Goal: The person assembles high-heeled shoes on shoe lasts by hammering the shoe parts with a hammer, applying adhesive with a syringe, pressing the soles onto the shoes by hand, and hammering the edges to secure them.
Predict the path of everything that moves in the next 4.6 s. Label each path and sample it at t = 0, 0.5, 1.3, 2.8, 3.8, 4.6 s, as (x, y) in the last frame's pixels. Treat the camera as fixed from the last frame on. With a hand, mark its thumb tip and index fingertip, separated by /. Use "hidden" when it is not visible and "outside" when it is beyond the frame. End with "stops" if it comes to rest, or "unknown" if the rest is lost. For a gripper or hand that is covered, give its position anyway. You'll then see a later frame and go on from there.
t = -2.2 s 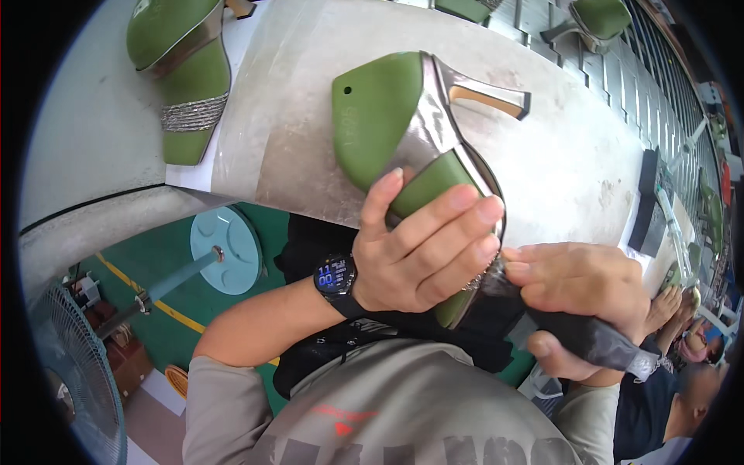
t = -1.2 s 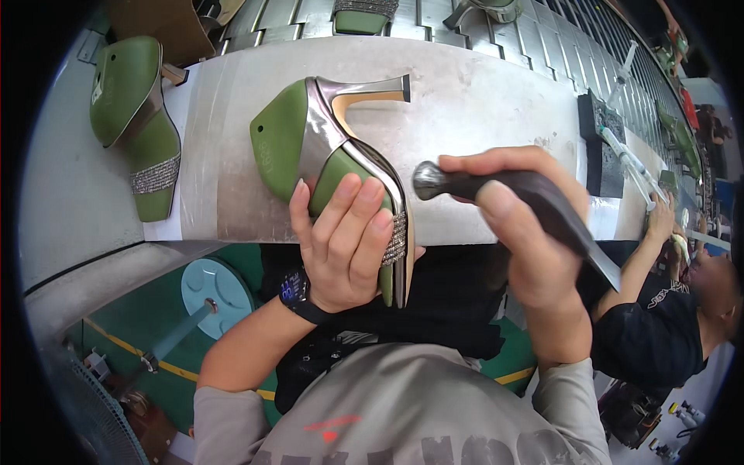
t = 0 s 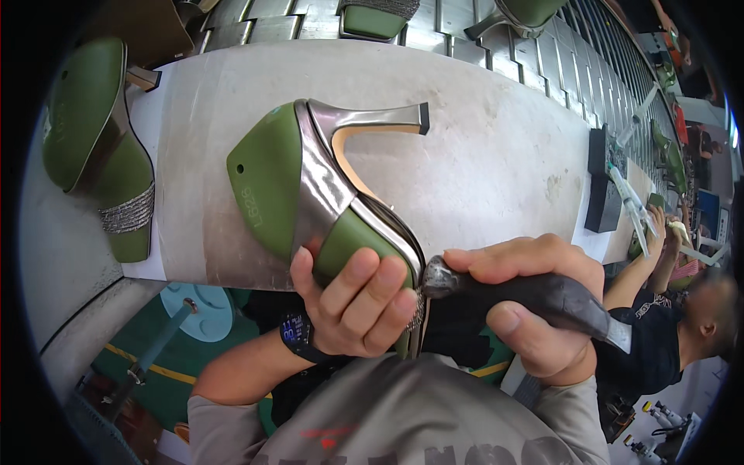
high-heeled shoe on green last: (331, 209) (330, 211) (345, 239) (344, 238) (344, 243) (360, 315)
cobbler's hammer: (537, 296) (518, 162) (481, 161) (560, 163) (460, 136) (560, 158)
left hand: (402, 296)/(412, 285) (408, 303)/(420, 302) (313, 186)/(313, 113) (318, 188)/(334, 129) (310, 177)/(324, 121) (324, 344)/(300, 249)
right hand: (481, 308)/(480, 262) (465, 199)/(439, 185) (502, 72)/(464, 101) (605, 100)/(559, 92) (474, 66)/(427, 98) (388, 376)/(412, 298)

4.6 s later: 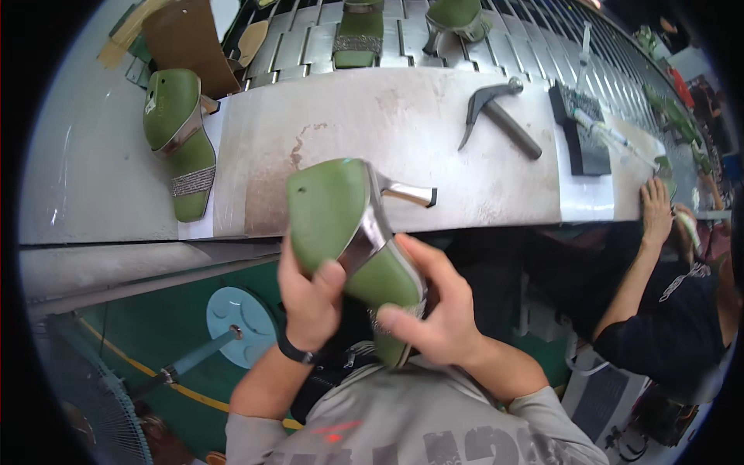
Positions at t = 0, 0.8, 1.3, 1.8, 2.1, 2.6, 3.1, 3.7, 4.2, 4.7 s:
high-heeled shoe on green last: (358, 246) (386, 325) (382, 325) (405, 342) (452, 178) (530, 19) (528, 31) stops
high-heeled shoe on green last: (181, 137) (181, 137) (181, 137) (181, 137) (181, 137) (181, 137) (200, 142) (355, 261) stops
cobbler's hammer: (491, 107) (491, 107) (491, 107) (491, 107) (491, 107) (491, 107) (493, 109) (511, 225) (447, 287) (442, 268)
left hand: (320, 247)/(315, 199) (374, 333)/(385, 282) (365, 333)/(376, 286) (395, 341)/(386, 298) (301, 170)/(308, 164) (322, 194)/(309, 173) (200, 127)/(197, 123) (333, 252)/(370, 242) (333, 249)/(370, 239) (332, 252)/(366, 227)
right hand: (384, 307)/(402, 233) (422, 334)/(414, 249) (423, 332)/(411, 249) (434, 315)/(409, 292) (566, 174)/(527, 147) (528, 41)/(540, 38) (490, 122)/(499, 102) (508, 207)/(509, 175) (425, 299)/(428, 262) (425, 286)/(419, 252)

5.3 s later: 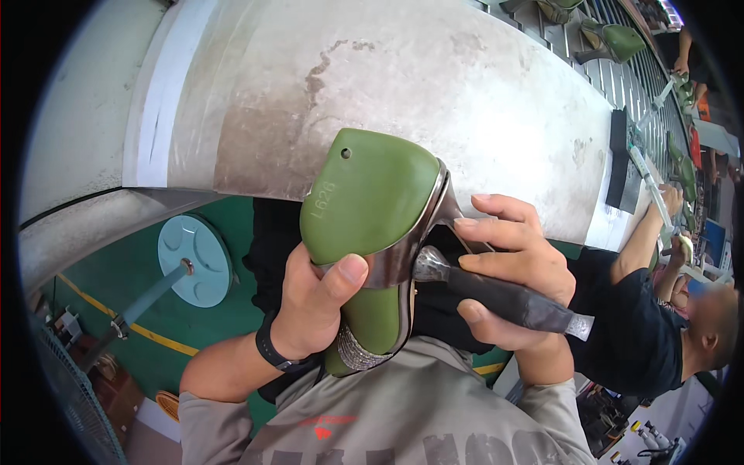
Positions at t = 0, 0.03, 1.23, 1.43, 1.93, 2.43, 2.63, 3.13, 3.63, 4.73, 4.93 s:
high-heeled shoe on green last: (374, 244) (375, 244) (373, 257) (433, 314) (402, 252) (404, 217) (386, 191) (422, 187) (429, 182) stops
cobbler's hammer: (506, 296) (506, 296) (549, 162) (555, 166) stops
left hand: (361, 252)/(386, 202) (360, 253)/(386, 204) (347, 242)/(382, 218) (406, 355)/(385, 270) (387, 265)/(407, 264) (351, 214)/(376, 173) (349, 213)/(329, 126) (407, 224)/(402, 122) (416, 230)/(407, 130) (414, 237)/(405, 127) (414, 232)/(411, 132)
right hand: (453, 295)/(465, 262) (453, 293)/(466, 259) (562, 192)/(569, 158) (581, 327)/(531, 278) (464, 295)/(439, 237) (447, 281)/(433, 217) (425, 279)/(433, 212) (452, 240)/(453, 233) (450, 238)/(459, 248) (454, 230)/(462, 243) (453, 238)/(460, 245)

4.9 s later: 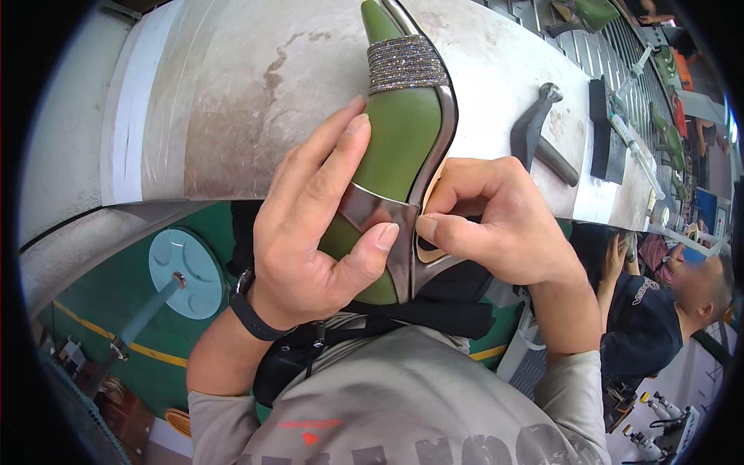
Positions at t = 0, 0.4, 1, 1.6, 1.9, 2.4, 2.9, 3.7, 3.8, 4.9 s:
high-heeled shoe on green last: (395, 165) (396, 167) (415, 169) (408, 168) (408, 167) (401, 167) (390, 167) (374, 168) (382, 168) (402, 164)
adhesive syringe with green tip: (634, 145) (634, 145) (634, 145) (634, 145) (634, 145) (634, 145) (634, 145) (622, 148) (627, 149) (464, 304)
left hand: (387, 217)/(370, 113) (387, 217)/(370, 112) (403, 225)/(397, 121) (386, 211)/(396, 110) (385, 211)/(394, 111) (392, 214)/(395, 110) (382, 212)/(378, 111) (368, 195)/(332, 109) (371, 194)/(339, 108) (404, 200)/(374, 104)
right hand: (429, 220)/(438, 228) (433, 225)/(436, 230) (441, 238)/(448, 234) (447, 210)/(447, 224) (440, 228)/(442, 226) (443, 203)/(443, 217) (428, 222)/(430, 227) (631, 156)/(625, 131) (630, 161)/(628, 131) (437, 430)/(452, 318)

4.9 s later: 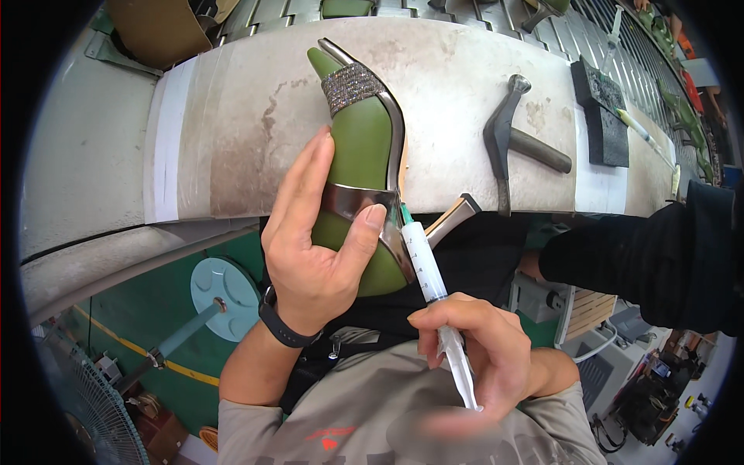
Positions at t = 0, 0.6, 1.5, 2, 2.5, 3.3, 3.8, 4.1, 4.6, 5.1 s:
high-heeled shoe on green last: (363, 174) (360, 175) (363, 175) (382, 182) (363, 180) (360, 173) (361, 170) (362, 169) (362, 161) (348, 161)
adhesive syringe with green tip: (436, 296) (439, 305) (451, 319) (652, 177) (627, 148) stops
left hand: (373, 206)/(330, 131) (373, 206)/(330, 131) (374, 204)/(332, 129) (351, 207)/(318, 137) (346, 210)/(314, 140) (364, 209)/(329, 131) (368, 209)/(330, 130) (367, 209)/(329, 131) (372, 211)/(334, 132) (378, 202)/(320, 121)
right hand: (413, 425)/(417, 307) (431, 443)/(426, 323) (451, 453)/(442, 343) (664, 200)/(642, 151) (619, 194)/(600, 165) (400, 266)/(409, 214) (396, 272)/(404, 208) (398, 275)/(404, 204) (441, 150)/(425, 123) (402, 100)/(398, 107)

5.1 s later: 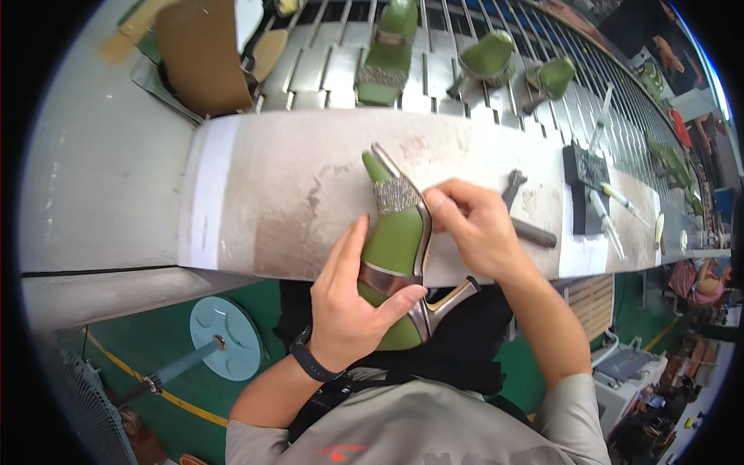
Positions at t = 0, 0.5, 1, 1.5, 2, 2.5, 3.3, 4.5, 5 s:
high-heeled shoe on green last: (395, 256) (220, 178) (212, 144) (187, 166) (163, 190) stops
tan sole with heel: (267, 52) (267, 52) (267, 52) (263, 49) (447, 115) (436, 107) (461, 140) (454, 156) (452, 153)
soleless shoe on green last: (287, 6) (287, 6) (287, 6) (287, 6) (287, 6) outside (313, 84) (370, 146) (364, 150)
left hand: (405, 278)/(364, 212) (224, 201)/(213, 130) (210, 160)/(207, 129) (257, 78)/(250, 84) (436, 127)/(434, 133) (303, 5)/(258, 2) (303, 140)/(255, 83) (328, 49)/(386, 69) (324, 69)/(383, 80)
right hand: (426, 197)/(421, 198) (480, 213)/(470, 187) (460, 117)/(457, 112) (438, 138)/(434, 130) (449, 145)/(439, 109) (460, 187)/(453, 170) (470, 173)/(467, 165) (454, 188)/(461, 206) (464, 191)/(475, 214)

